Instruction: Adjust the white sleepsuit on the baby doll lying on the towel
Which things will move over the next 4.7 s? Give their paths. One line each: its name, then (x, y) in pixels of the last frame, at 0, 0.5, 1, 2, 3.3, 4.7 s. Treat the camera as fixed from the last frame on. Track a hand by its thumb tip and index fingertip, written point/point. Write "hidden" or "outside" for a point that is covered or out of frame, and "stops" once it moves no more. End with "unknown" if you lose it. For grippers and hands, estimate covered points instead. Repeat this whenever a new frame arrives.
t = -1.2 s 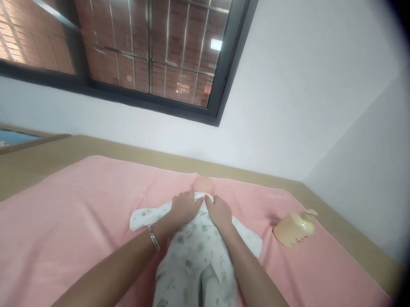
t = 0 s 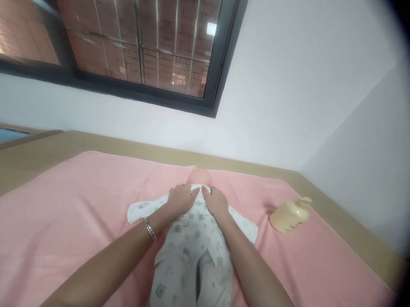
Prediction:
left hand: (199, 188)/(192, 188) (199, 188)/(192, 189) (197, 188)/(191, 190) (196, 196)/(195, 191) (198, 191)/(194, 191) (191, 206)/(192, 203)
right hand: (204, 186)/(208, 192) (204, 186)/(207, 192) (204, 193)/(207, 201) (207, 191)/(209, 201) (205, 201)/(207, 204) (205, 193)/(207, 201)

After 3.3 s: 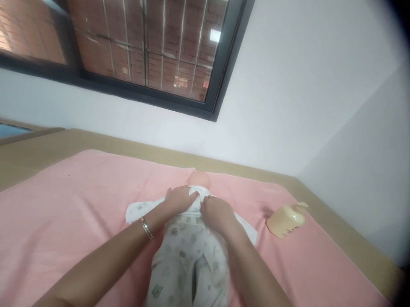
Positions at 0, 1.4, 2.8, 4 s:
left hand: (197, 192)/(194, 192) (191, 207)/(191, 204) (194, 192)/(190, 195) (194, 192)/(190, 196)
right hand: (204, 203)/(206, 206) (204, 195)/(206, 203) (206, 190)/(205, 196) (206, 191)/(206, 196)

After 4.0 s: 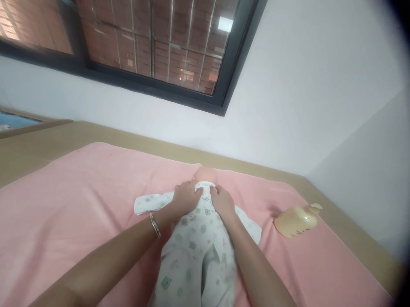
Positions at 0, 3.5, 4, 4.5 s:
baby doll in white patterned sleepsuit: (200, 235) (196, 234) (197, 234) (200, 226)
right hand: (213, 187)/(212, 192) (194, 199)/(193, 183) (194, 200)/(190, 188) (194, 197)/(190, 190)

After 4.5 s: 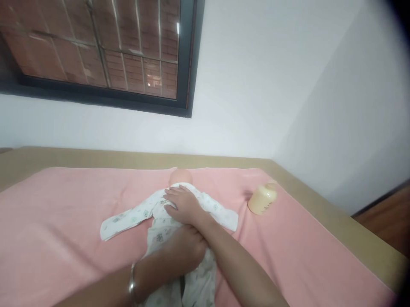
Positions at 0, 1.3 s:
baby doll in white patterned sleepsuit: (178, 232) (172, 220)
left hand: (205, 245)/(214, 243) (256, 176)/(266, 179)
right hand: (167, 205)/(162, 199) (270, 167)/(264, 168)

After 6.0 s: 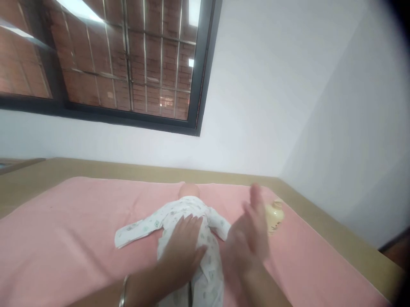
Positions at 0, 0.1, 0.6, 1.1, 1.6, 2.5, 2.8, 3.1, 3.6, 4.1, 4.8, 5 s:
left hand: (203, 249)/(204, 222) (197, 246)/(199, 225) (196, 250)/(200, 239) (195, 251)/(198, 250) (196, 268)/(204, 266) (187, 233)/(185, 241) (185, 219)/(185, 227) (185, 229)/(184, 238) (184, 234)/(185, 240) (184, 232)/(185, 238) stops
right hand: (219, 224)/(233, 199) (212, 209)/(211, 190) (179, 217)/(170, 217) (180, 223)/(172, 220) (181, 219)/(173, 213) (184, 216)/(177, 208) (187, 210)/(178, 211) (186, 212)/(181, 202) (184, 219)/(181, 203) (183, 218)/(186, 201) (185, 222)/(177, 214) (184, 219)/(179, 206)

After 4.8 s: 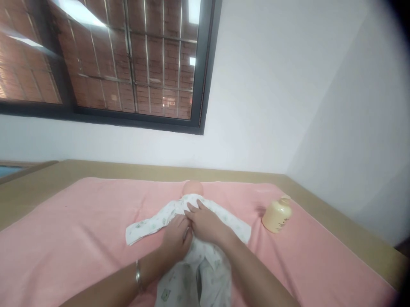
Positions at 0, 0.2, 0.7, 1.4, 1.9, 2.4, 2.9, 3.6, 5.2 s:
left hand: (189, 227)/(191, 229) (190, 228)/(191, 232) (191, 221)/(192, 222) (190, 199)/(187, 206) (191, 200)/(187, 208) (191, 201)/(187, 208) (191, 202)/(188, 208) (191, 203)/(188, 211) (194, 197)/(189, 208)
right hand: (192, 218)/(184, 210) (191, 215)/(186, 203) (197, 208)/(198, 215) (195, 199)/(200, 208) stops

